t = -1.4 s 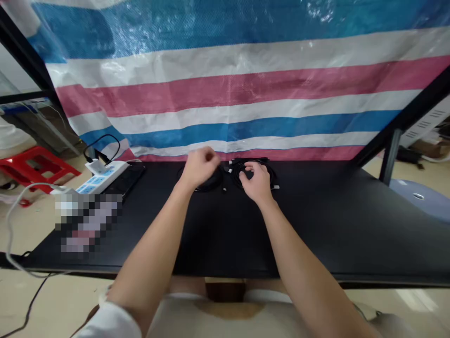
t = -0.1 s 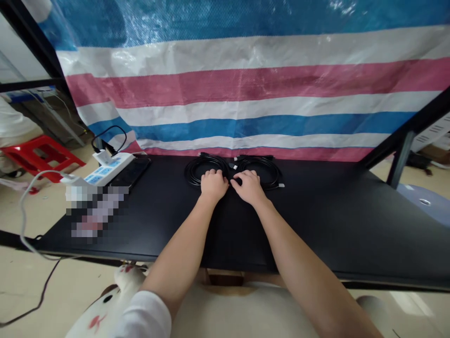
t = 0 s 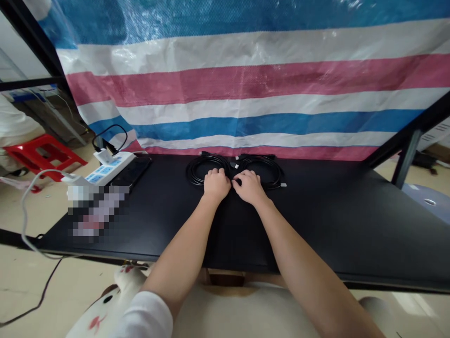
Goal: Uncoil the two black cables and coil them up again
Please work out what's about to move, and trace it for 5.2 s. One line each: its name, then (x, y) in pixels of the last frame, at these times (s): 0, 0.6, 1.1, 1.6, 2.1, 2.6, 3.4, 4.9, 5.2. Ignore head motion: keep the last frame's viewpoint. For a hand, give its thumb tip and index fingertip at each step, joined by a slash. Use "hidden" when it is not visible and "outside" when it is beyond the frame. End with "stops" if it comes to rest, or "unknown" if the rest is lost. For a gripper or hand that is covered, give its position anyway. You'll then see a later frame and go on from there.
black cable: (259, 170) (259, 170) (259, 170) (260, 168) (262, 160) (249, 157) (226, 149) (244, 151) (249, 150)
left hand: (225, 178)/(222, 174) (223, 179)/(225, 175) (232, 175)/(228, 174) (223, 178)/(223, 167) (233, 169)/(221, 154) (210, 146)/(208, 164) (164, 157)/(166, 158) (195, 146)/(193, 159) (203, 149)/(199, 160)
right hand: (231, 182)/(231, 183) (246, 179)/(245, 178) (244, 178)/(238, 167) (271, 175)/(276, 172) (283, 158)/(279, 157) (290, 161)/(284, 161) (285, 173)/(288, 165) (295, 153)/(286, 164) (260, 161)/(279, 166)

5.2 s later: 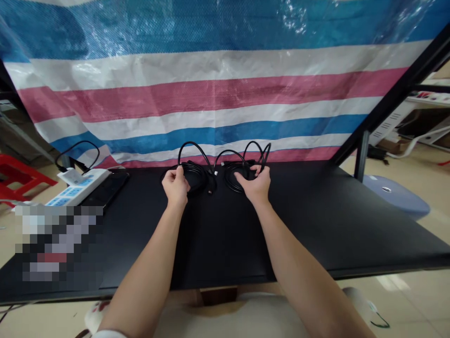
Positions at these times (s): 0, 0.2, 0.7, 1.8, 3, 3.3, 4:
black cable: (226, 161) (233, 160) (236, 165) (221, 168) (179, 177) (182, 177) (185, 176)
left hand: (181, 163)/(177, 175) (186, 164)/(184, 176) (204, 173)/(203, 182) (214, 173)/(202, 186) (166, 181)/(167, 178) (190, 185)/(180, 181) (203, 188)/(200, 180)
right hand: (239, 170)/(256, 173) (262, 158)/(259, 170) unknown

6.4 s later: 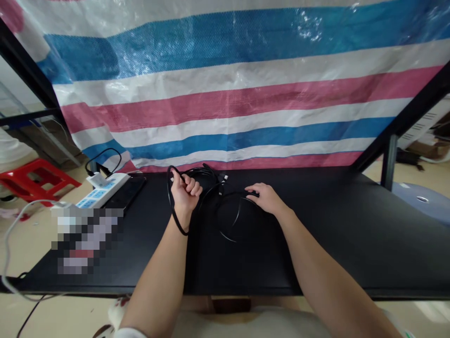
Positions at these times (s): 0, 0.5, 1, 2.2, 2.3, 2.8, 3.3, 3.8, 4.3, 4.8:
black cable: (221, 204) (237, 171) (237, 173) (253, 173) (253, 173) (249, 171) (246, 184) (243, 187) (226, 175) (200, 168)
left hand: (170, 166)/(185, 185) (145, 175)/(158, 182) (179, 164)/(186, 177) (204, 174)/(202, 187) (206, 175)/(204, 188) (213, 177)/(211, 188) (239, 185)/(234, 195) (246, 203)/(228, 210) (210, 170)/(208, 187) (186, 170)/(179, 170)
right hand: (248, 196)/(242, 192) (291, 177)/(300, 181) (283, 163)/(281, 178) (280, 166)/(275, 179) (276, 167)/(274, 180) (255, 182)/(266, 184) (254, 179)/(265, 192) (249, 181)/(255, 190) (239, 183)/(242, 186) (215, 172)/(214, 176)

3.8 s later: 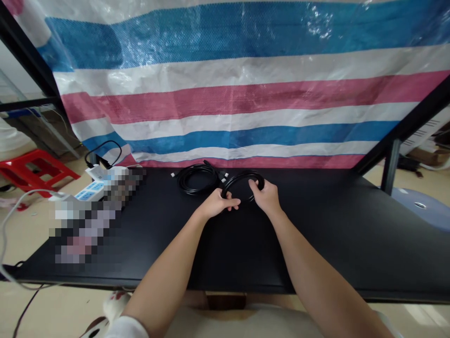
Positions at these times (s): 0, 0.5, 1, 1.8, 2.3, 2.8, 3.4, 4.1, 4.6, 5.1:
black cable: (243, 185) (226, 173) (200, 164) (199, 179) (204, 180) (218, 181) (252, 182) (255, 180) (258, 180) (254, 174)
black coiled cable: (198, 180) (198, 180) (198, 180) (198, 180) (199, 183) (211, 184) (249, 184) (257, 182) stops
left hand: (246, 201)/(227, 208) (211, 166)/(208, 183) (186, 165)/(179, 165) (188, 180)/(181, 174) (189, 180)/(187, 178) (203, 181)/(203, 181) (203, 181)/(205, 182) (204, 182)/(206, 183) (205, 183)/(208, 183) (230, 183)/(230, 180)
right hand: (250, 180)/(255, 189) (239, 181)/(243, 184) (215, 169)/(215, 173) (200, 180)/(204, 185) (204, 203)/(212, 191) (218, 205)/(228, 192) (244, 200)/(258, 195) (272, 174)/(272, 176) (280, 176)/(278, 175) (273, 172)/(268, 170)

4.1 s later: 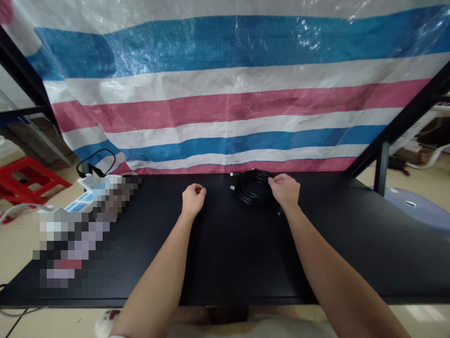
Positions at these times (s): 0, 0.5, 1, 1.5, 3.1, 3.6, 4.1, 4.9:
black cable: (253, 186) (256, 185) (253, 181) (233, 178) (226, 184) (242, 177) (241, 181) (229, 193)
left hand: (202, 189)/(204, 190) (203, 191)/(206, 190) (229, 190)/(228, 186) (184, 175)/(188, 184) (178, 177)/(180, 183) (191, 171)/(191, 186) (203, 177)/(198, 195) (221, 186)/(215, 195)
right hand: (270, 179)/(270, 182) (277, 181)/(276, 180) (272, 178)/(266, 176) (282, 176)/(280, 179) (257, 182)/(260, 192) (242, 190)/(263, 180) (269, 175)/(262, 190) (236, 188)/(243, 200)

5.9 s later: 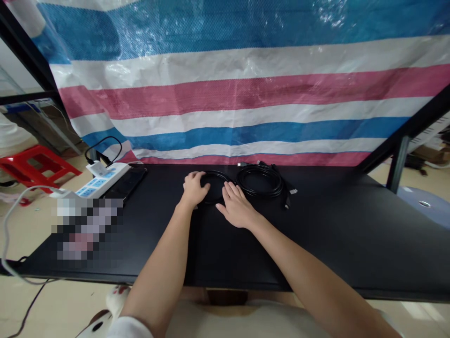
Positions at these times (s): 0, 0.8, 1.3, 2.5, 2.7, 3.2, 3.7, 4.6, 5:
black cable: (262, 178) (262, 178) (261, 178) (255, 169) (239, 165) (235, 161) (240, 164) (233, 164) (222, 168)
black cable: (212, 188) (205, 175) stops
left hand: (207, 187)/(205, 176) (202, 190)/(209, 185) (214, 187)/(210, 178) (211, 166)/(210, 179) (189, 159)/(189, 175) (156, 166)/(163, 174) (146, 173)/(151, 180) (181, 162)/(184, 166) (188, 160)/(191, 168)
right hand: (214, 205)/(218, 189) (237, 186)/(233, 189) (268, 176)/(270, 176) (281, 171)/(277, 173) (280, 175)/(277, 179) (282, 178)/(279, 174) (340, 164)/(317, 178) (263, 169)/(268, 178) (235, 188)/(255, 179)

